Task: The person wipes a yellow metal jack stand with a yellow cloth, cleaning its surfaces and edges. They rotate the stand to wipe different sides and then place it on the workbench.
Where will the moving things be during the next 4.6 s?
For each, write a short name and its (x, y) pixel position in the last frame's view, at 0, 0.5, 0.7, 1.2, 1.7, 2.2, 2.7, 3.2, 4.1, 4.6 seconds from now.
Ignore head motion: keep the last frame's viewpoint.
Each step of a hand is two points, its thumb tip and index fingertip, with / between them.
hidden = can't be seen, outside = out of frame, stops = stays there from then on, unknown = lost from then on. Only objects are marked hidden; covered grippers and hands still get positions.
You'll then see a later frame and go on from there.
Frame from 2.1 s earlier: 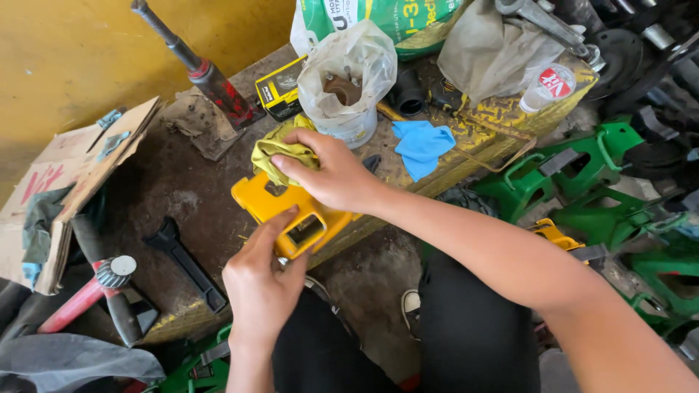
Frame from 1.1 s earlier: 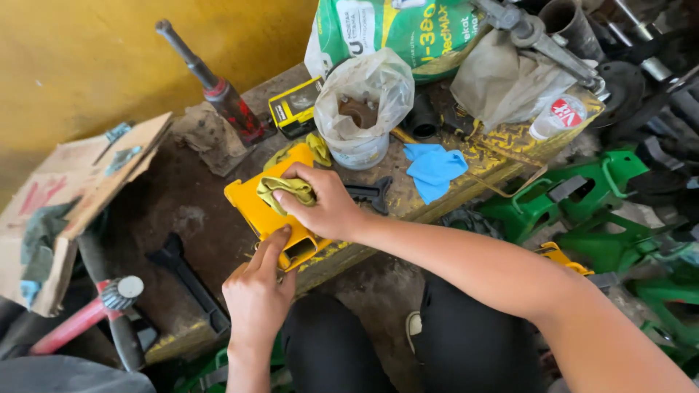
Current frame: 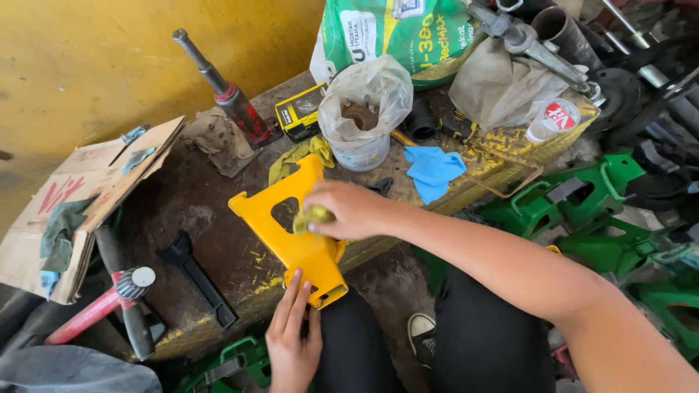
yellow metal jack stand: (295, 235) (297, 232) (298, 234) (300, 238) (304, 235) stops
yellow wiping cloth: (312, 217) (316, 207) (311, 199) (315, 168) (311, 163) (255, 212) (249, 231) (279, 234) (310, 214) (323, 172)
left hand: (316, 309)/(313, 281) (330, 321)/(292, 284) (341, 318)/(290, 291) (328, 312)/(293, 290) (332, 310)/(296, 289) (332, 310)/(294, 292) (334, 312)/(301, 294) stops
right hand: (312, 229)/(308, 213) (320, 222)/(316, 207) (318, 208)/(313, 193) (314, 178)/(317, 165) (307, 184)/(308, 175) (262, 217)/(261, 207) (259, 237)/(256, 227) (295, 253)/(282, 242) (324, 214)/(317, 205) (326, 194)/(329, 157)

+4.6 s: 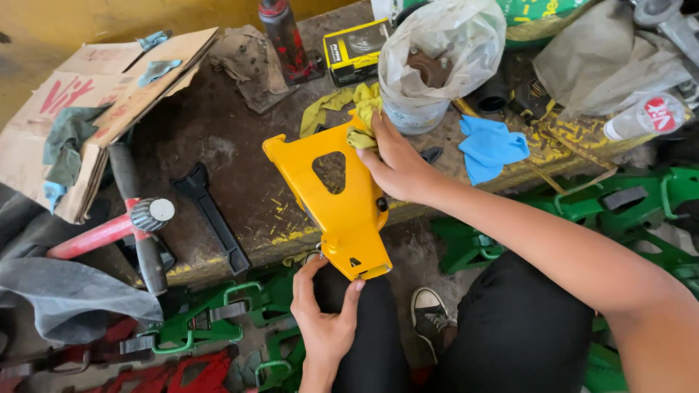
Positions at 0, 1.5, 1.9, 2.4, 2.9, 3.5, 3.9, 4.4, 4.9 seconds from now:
yellow wiping cloth: (364, 128) (354, 98) (363, 100) (354, 94) (280, 159) (267, 155) (266, 123) (300, 105) (339, 124)
left hand: (359, 282)/(325, 260) (379, 264)/(316, 233) (336, 262)/(300, 240) (344, 267)/(311, 245) (347, 266)/(314, 244) (342, 268)/(309, 246) (345, 268)/(309, 247) (327, 268)/(297, 245) (342, 267)/(316, 255)
right hand: (363, 154)/(373, 112) (347, 100)/(356, 96) (357, 109)/(367, 109) (363, 118)/(366, 84) (268, 132)/(293, 137) (261, 158)/(268, 137) (257, 125)/(272, 121) (299, 115)/(303, 101) (350, 126)/(359, 127)

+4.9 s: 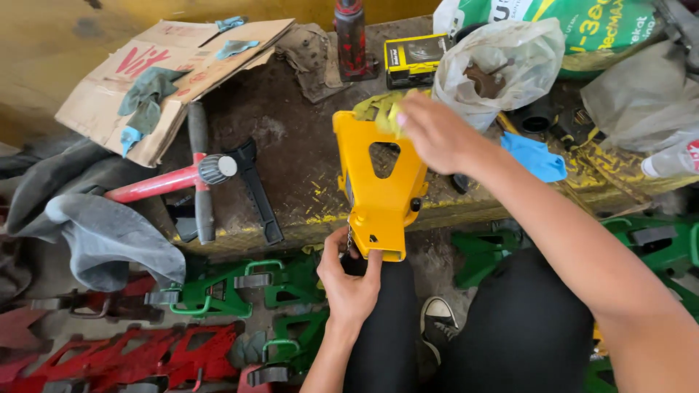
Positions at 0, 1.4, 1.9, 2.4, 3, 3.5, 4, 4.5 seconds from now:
yellow wiping cloth: (393, 115) (337, 150) (326, 166) (301, 186) (328, 147) (331, 157) (334, 148) (337, 143)
left hand: (376, 245)/(354, 231) (395, 260)/(358, 235) stops
right hand: (404, 117)/(410, 121) (367, 158)/(339, 142) (346, 162)/(344, 164) (318, 171)/(302, 154) (350, 149)/(335, 139) (350, 161)/(330, 148) (337, 147)/(338, 133) (347, 152)/(343, 148)

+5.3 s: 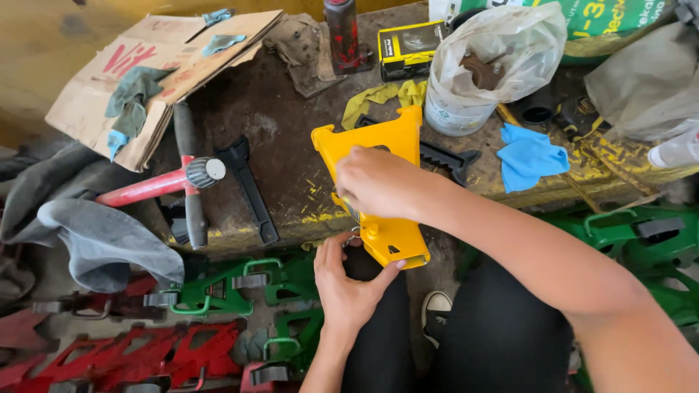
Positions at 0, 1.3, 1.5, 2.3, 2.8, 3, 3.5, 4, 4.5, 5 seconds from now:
yellow wiping cloth: (341, 196) (375, 116) (346, 137) (341, 202) (399, 121) (397, 111) (406, 100) (406, 95) (359, 156) (347, 191)
right hand: (352, 196)/(349, 197) (390, 142)/(372, 127) (365, 155)/(345, 137) (358, 216)/(350, 211) (409, 126)/(399, 114) (404, 110)/(396, 100) (398, 93)/(411, 105) (399, 91)/(416, 105) (351, 159)/(355, 149) (333, 203)/(336, 190)

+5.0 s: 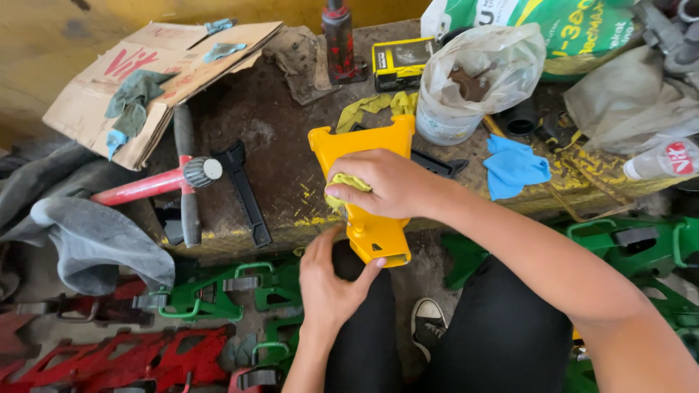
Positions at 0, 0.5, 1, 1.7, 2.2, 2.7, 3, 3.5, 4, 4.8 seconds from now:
yellow wiping cloth: (344, 188) (301, 244) (310, 149) (315, 137) (318, 137) (323, 144) (325, 128) (327, 149) (340, 179) (314, 190)
left hand: (383, 261)/(346, 229) (274, 225)/(296, 193) (314, 160)/(306, 143) (317, 167)/(316, 140) (315, 166)/(318, 141) (321, 153)/(318, 140) (332, 127)/(316, 115) (330, 148)/(317, 142) (334, 179)/(324, 197) (322, 194)/(315, 194)
right hand: (330, 198)/(333, 187) (309, 263)/(278, 219) (376, 195)/(399, 142) (373, 193)/(396, 138) (374, 190)/(397, 137) (375, 186)/(397, 136) (372, 186)/(395, 136) stops

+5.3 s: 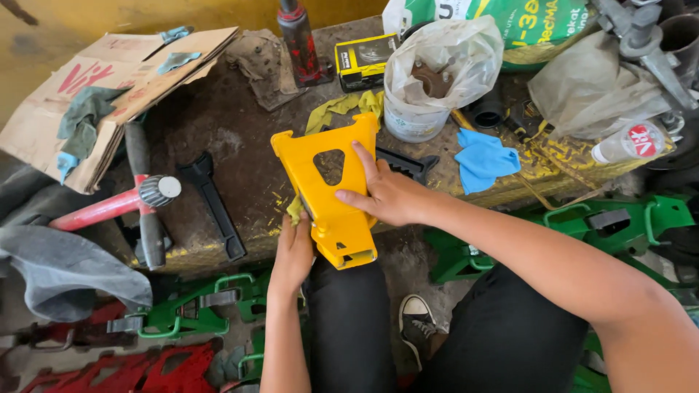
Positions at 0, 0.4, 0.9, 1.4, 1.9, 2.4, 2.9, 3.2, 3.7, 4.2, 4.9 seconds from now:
yellow wiping cloth: (295, 209) (299, 217) (296, 224) (339, 191) (358, 158) (367, 112) (376, 118) (380, 107) (369, 101) (371, 112) (363, 100)
left hand: (301, 213)/(297, 209) (302, 215)/(325, 211) (295, 223)/(311, 217) (336, 214)/(321, 179) (382, 229)/(340, 196) (361, 220)/(346, 212) (360, 221)/(347, 213) (358, 223)/(346, 217) (390, 250)/(356, 227) (371, 249)/(356, 235) (379, 251)/(355, 234)
right hand: (341, 197)/(362, 139) (340, 199)/(360, 141) (339, 199)/(360, 140) (330, 217)/(313, 173) (365, 180)/(351, 162) (372, 143)/(356, 122) (376, 132)/(365, 113) (387, 117)/(381, 101) (364, 102)/(373, 110) (365, 121)/(373, 107) (355, 106)/(370, 95)

